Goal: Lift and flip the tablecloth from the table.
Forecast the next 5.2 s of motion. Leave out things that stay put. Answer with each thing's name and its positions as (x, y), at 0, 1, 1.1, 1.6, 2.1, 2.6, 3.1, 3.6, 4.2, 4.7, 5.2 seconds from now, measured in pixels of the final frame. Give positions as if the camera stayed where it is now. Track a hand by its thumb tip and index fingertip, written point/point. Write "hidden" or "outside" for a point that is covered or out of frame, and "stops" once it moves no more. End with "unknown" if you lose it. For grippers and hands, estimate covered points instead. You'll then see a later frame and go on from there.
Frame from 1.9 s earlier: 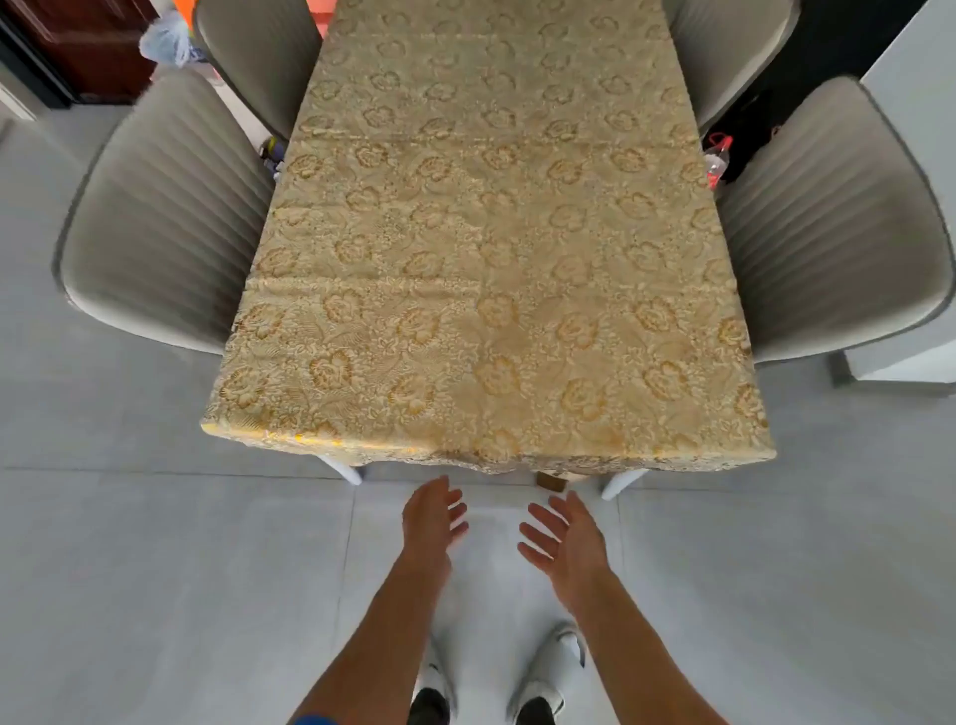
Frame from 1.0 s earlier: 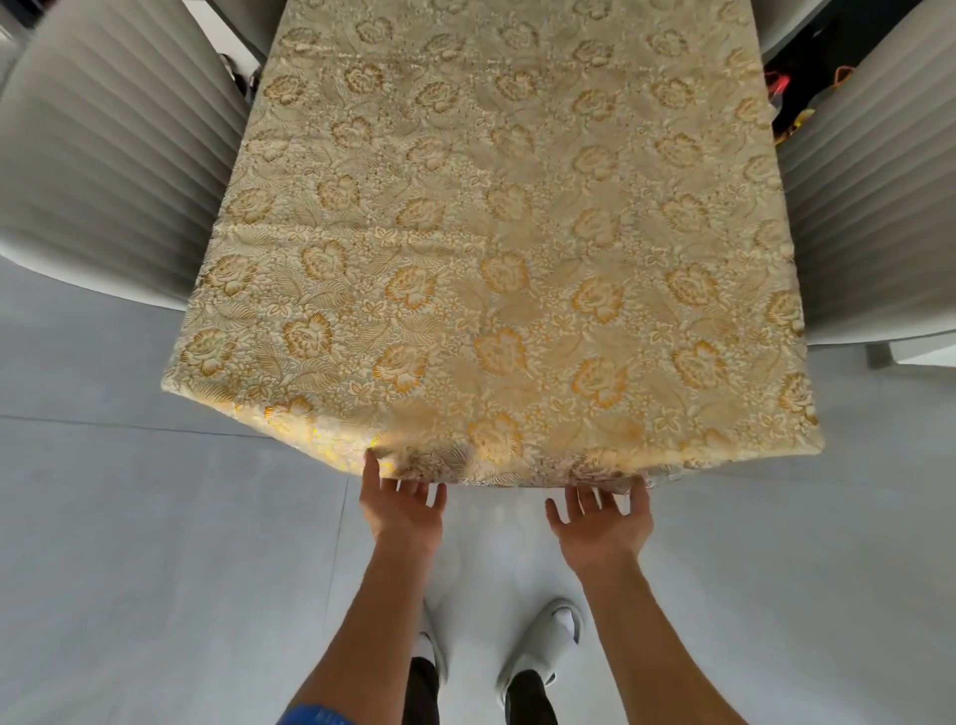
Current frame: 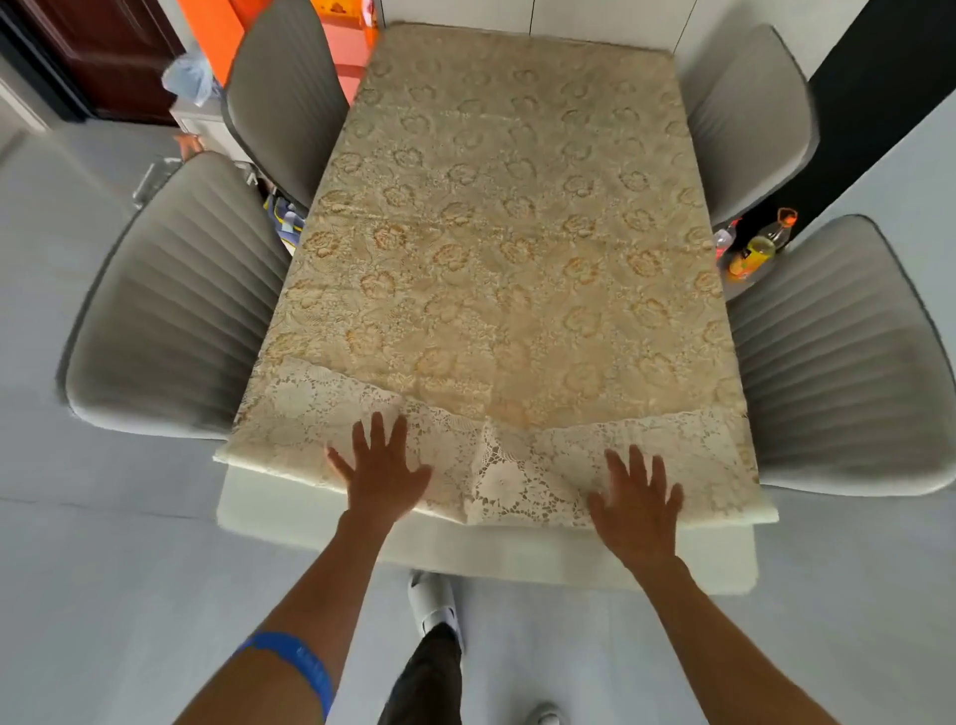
gold and cream lace tablecloth: (508, 269) (512, 254) (513, 256) (511, 223) (506, 219) (512, 316) (514, 314) (514, 314) (518, 317) (508, 316) (510, 264)
left hand: (425, 458)/(395, 414) (403, 410)/(410, 397) (396, 407)/(402, 406) (415, 351)/(422, 318) (397, 399)/(404, 385) (380, 579)/(390, 541) (420, 410)/(425, 388) (406, 344)/(385, 320) (405, 372)/(398, 345) (391, 321)/(393, 313) (480, 344)/(475, 314)
right hand: (588, 487)/(604, 449) (582, 443)/(580, 437) (597, 426)/(588, 425) (581, 366)/(580, 319) (614, 415)/(606, 403) (645, 612)/(630, 584) (591, 438)/(580, 416) (511, 371)/(525, 334) (555, 373)/(560, 358) (658, 337)/(654, 335) (583, 367)/(587, 334)

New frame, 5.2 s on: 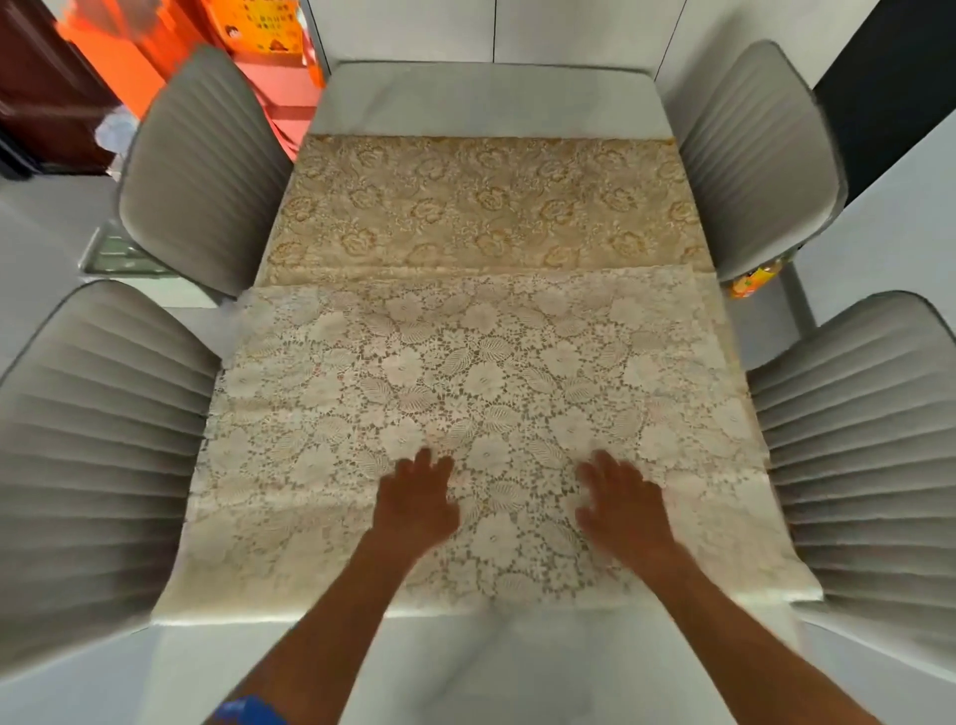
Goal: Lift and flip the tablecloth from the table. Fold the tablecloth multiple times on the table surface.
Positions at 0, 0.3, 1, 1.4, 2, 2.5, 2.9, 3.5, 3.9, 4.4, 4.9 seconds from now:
gold and cream lace tablecloth: (485, 344) (485, 344) (485, 344) (485, 344) (485, 344) (485, 344) (485, 344) (485, 344) (485, 344) (485, 344) (509, 334)
left hand: (452, 495)/(445, 448) (464, 573)/(461, 517) outside outside (803, 619)/(756, 534) (874, 491)/(805, 439) (809, 466)/(738, 440) (681, 373)/(630, 366) (665, 348)/(605, 352) (671, 356)/(601, 351) (672, 349)/(609, 347)
right hand: (583, 507)/(585, 457) (585, 585)/(588, 532) outside outside outside/(946, 575) outside (877, 335)/(826, 314) (670, 272)/(643, 270) (614, 280)/(602, 270) (600, 288)/(570, 267) (600, 297)/(584, 283)

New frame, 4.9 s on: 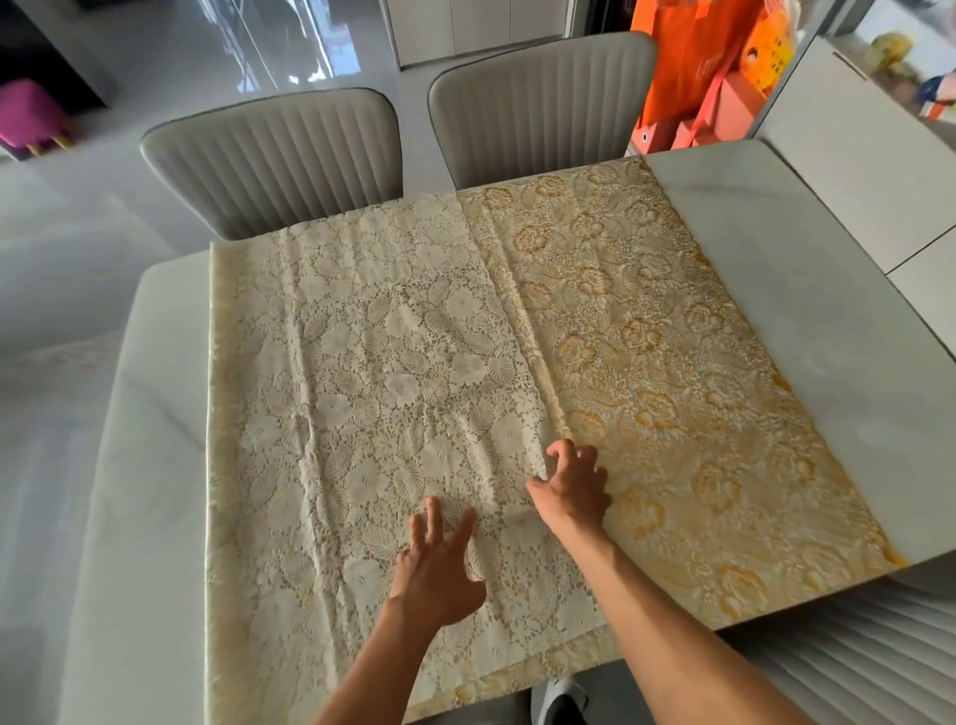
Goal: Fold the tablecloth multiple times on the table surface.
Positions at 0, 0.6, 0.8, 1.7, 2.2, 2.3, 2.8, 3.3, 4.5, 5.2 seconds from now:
gold and cream lace tablecloth: (500, 411) (500, 414) (498, 413) (516, 401) (530, 386) (531, 382) (533, 381) (528, 381) (562, 396) (562, 396)
left hand: (484, 581)/(470, 500) (487, 581)/(471, 500) (479, 571)/(470, 496) (627, 508)/(618, 446) (665, 500)/(650, 436) (671, 499)/(655, 435) (681, 499)/(666, 432) (685, 502)/(667, 438) (390, 666)/(402, 604) outside/(103, 678)
right hand: (536, 480)/(550, 458) (527, 474)/(552, 449) (535, 466)/(547, 479) (767, 433)/(773, 453) (797, 430)/(814, 452) (803, 428)/(820, 451) (816, 426)/(835, 447) (830, 449)/(832, 462) (507, 599)/(528, 540) outside

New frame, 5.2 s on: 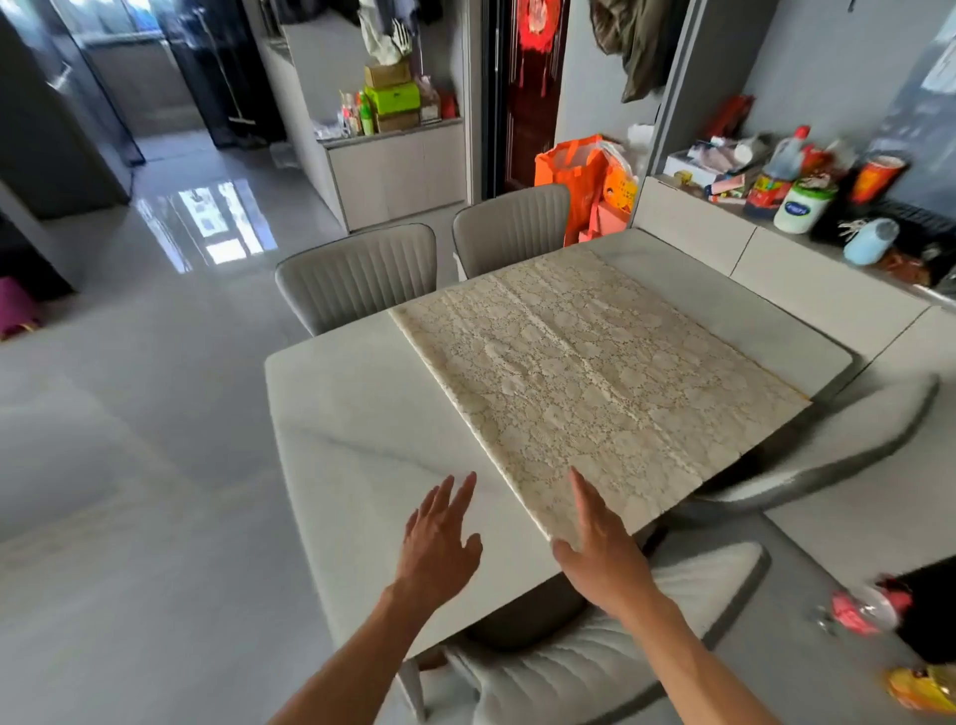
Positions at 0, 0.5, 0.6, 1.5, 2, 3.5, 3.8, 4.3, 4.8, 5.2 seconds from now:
gold and cream lace tablecloth: (583, 374) (583, 374) (583, 374) (583, 374) (583, 374) (567, 368) (528, 380) (420, 427) (455, 423) (452, 426)
left hand: (477, 529)/(470, 466) (383, 531)/(384, 466) (343, 507)/(347, 444) (411, 359)/(429, 340) (397, 340)/(411, 324) (433, 341)/(438, 344) (395, 353)/(401, 358) (322, 361)/(322, 367) (425, 328)/(432, 332) (451, 323)/(445, 325)
right hand: (555, 532)/(571, 462) (415, 527)/(448, 472) (377, 512)/(414, 464) (423, 365)/(450, 354) (423, 386)/(455, 400) (506, 468)/(527, 464) (454, 483)/(461, 484) (395, 496)/(403, 504) (517, 431)/(511, 429) (551, 434)/(544, 435)

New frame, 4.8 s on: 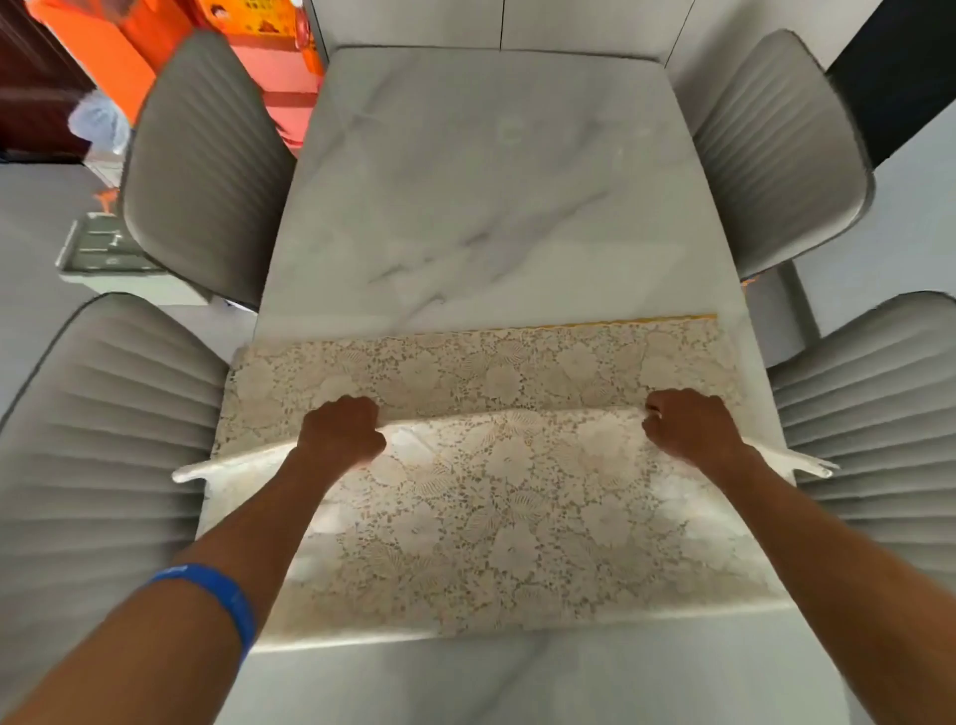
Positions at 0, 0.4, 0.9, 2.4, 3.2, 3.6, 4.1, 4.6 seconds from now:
gold and cream lace tablecloth: (500, 471) (496, 478) (495, 468) (515, 450) (515, 450) (515, 450) (515, 450) (505, 453)
left hand: (363, 437)/(373, 429) (360, 388)/(362, 398) (363, 345)/(364, 349) (429, 521)/(402, 481) (353, 564)/(324, 538) (361, 424)/(338, 387) (352, 452)/(327, 428) (240, 553)/(217, 562)
right hand: (659, 419)/(654, 425) (652, 377)/(648, 386) (646, 334)/(641, 332) (592, 530)/(601, 487) (480, 576)/(466, 524) (405, 395)/(409, 359) (444, 418)/(445, 376) (408, 532)/(392, 473)

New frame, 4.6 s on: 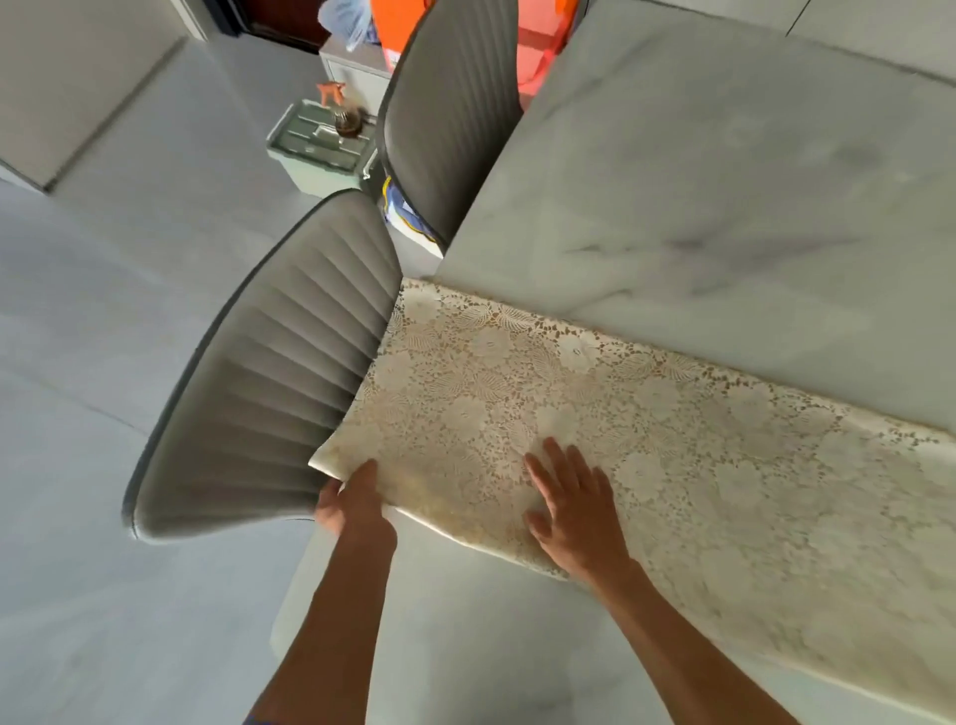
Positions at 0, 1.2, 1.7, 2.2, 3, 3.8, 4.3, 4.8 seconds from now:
gold and cream lace tablecloth: (642, 478) (731, 697) outside outside outside outside outside outside
left hand: (380, 466)/(357, 463) outside outside unknown
right hand: (527, 514)/(530, 452) outside unknown

